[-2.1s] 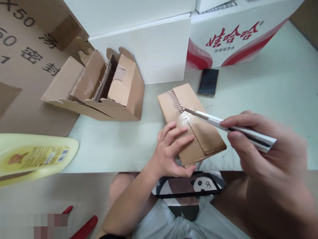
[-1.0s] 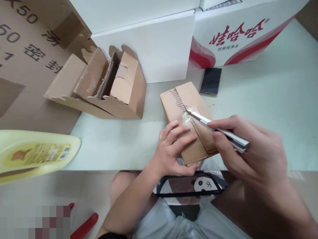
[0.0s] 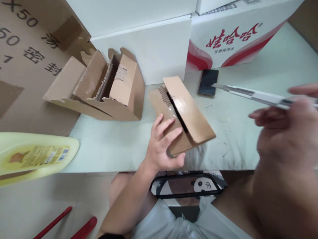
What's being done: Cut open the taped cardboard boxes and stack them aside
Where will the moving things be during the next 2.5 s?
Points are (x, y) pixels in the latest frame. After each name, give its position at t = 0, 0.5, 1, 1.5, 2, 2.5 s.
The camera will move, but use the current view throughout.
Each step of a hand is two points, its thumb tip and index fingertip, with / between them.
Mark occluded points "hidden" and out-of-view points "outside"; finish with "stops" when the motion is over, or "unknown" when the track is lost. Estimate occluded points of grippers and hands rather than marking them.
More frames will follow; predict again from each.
small brown cardboard box: (181, 116) (163, 108) (159, 104) (165, 106) (172, 108) (186, 101)
white utility knife: (263, 98) (218, 108) (217, 118) stops
left hand: (184, 154)/(183, 130) (171, 139)/(158, 124) (167, 133)/(139, 117) (162, 131)/(138, 121) (161, 134)/(151, 124) (159, 126)/(143, 138)
right hand: (260, 123)/(260, 115) (223, 109)/(229, 110) (200, 130)/(196, 130) (195, 133)/(195, 119) (196, 133)/(194, 116) (196, 126)/(206, 117)

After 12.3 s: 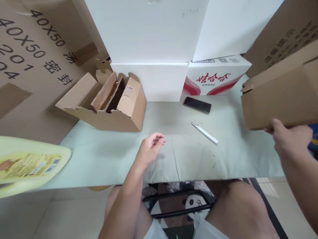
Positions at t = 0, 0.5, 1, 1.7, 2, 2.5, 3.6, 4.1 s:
small brown cardboard box: (281, 92) (239, 88) stops
small brown cardboard box: (128, 103) (128, 103) (128, 103) (153, 131) (161, 152) (156, 154) (170, 141) (171, 143)
left hand: (164, 139)/(164, 139) (159, 138)/(161, 140) (125, 140)/(127, 143) (117, 146)/(121, 147) (152, 137)/(139, 120) (162, 141)/(142, 117) (144, 138)/(137, 125) (159, 135)/(147, 119)
right hand: (267, 117)/(272, 118) (216, 120)/(218, 114) (138, 131)/(131, 117) (160, 153)/(156, 155) (170, 196)/(162, 194) (170, 196)/(165, 190) (190, 151)/(189, 136) (192, 152)/(180, 142)

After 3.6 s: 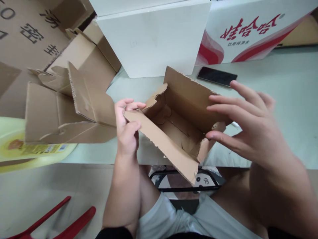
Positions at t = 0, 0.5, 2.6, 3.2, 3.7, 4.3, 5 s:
white utility knife: (221, 112) (221, 112) (221, 112) (219, 108) (244, 97) (232, 128) (230, 133)
small brown cardboard box: (176, 123) (178, 125) (183, 119) (184, 118) (188, 118) (186, 116) (186, 116)
left hand: (141, 119)/(132, 102) (162, 115)/(146, 95) (165, 121)/(162, 124) (171, 128)/(178, 110) (178, 127)/(185, 111) (184, 129)/(189, 110) (184, 129)/(189, 111)
right hand: (202, 136)/(203, 116) (205, 137)/(189, 125) (200, 116)/(197, 96) (217, 112)/(219, 106) (251, 90)/(241, 81) (202, 117)/(209, 116) (203, 125)/(208, 126)

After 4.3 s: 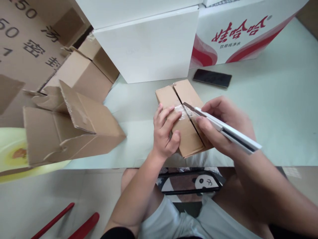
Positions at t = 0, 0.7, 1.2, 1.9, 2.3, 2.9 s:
white utility knife: (224, 129) (222, 133) (208, 117) (200, 108) stops
small brown cardboard box: (183, 118) (183, 118) (187, 117) (164, 103) (165, 103) (172, 104)
left hand: (179, 132)/(183, 113) (179, 131)/(183, 114) (172, 131)/(176, 113) (143, 117)/(141, 108) unknown
right hand: (195, 119)/(202, 117) (197, 126)/(202, 127) unknown

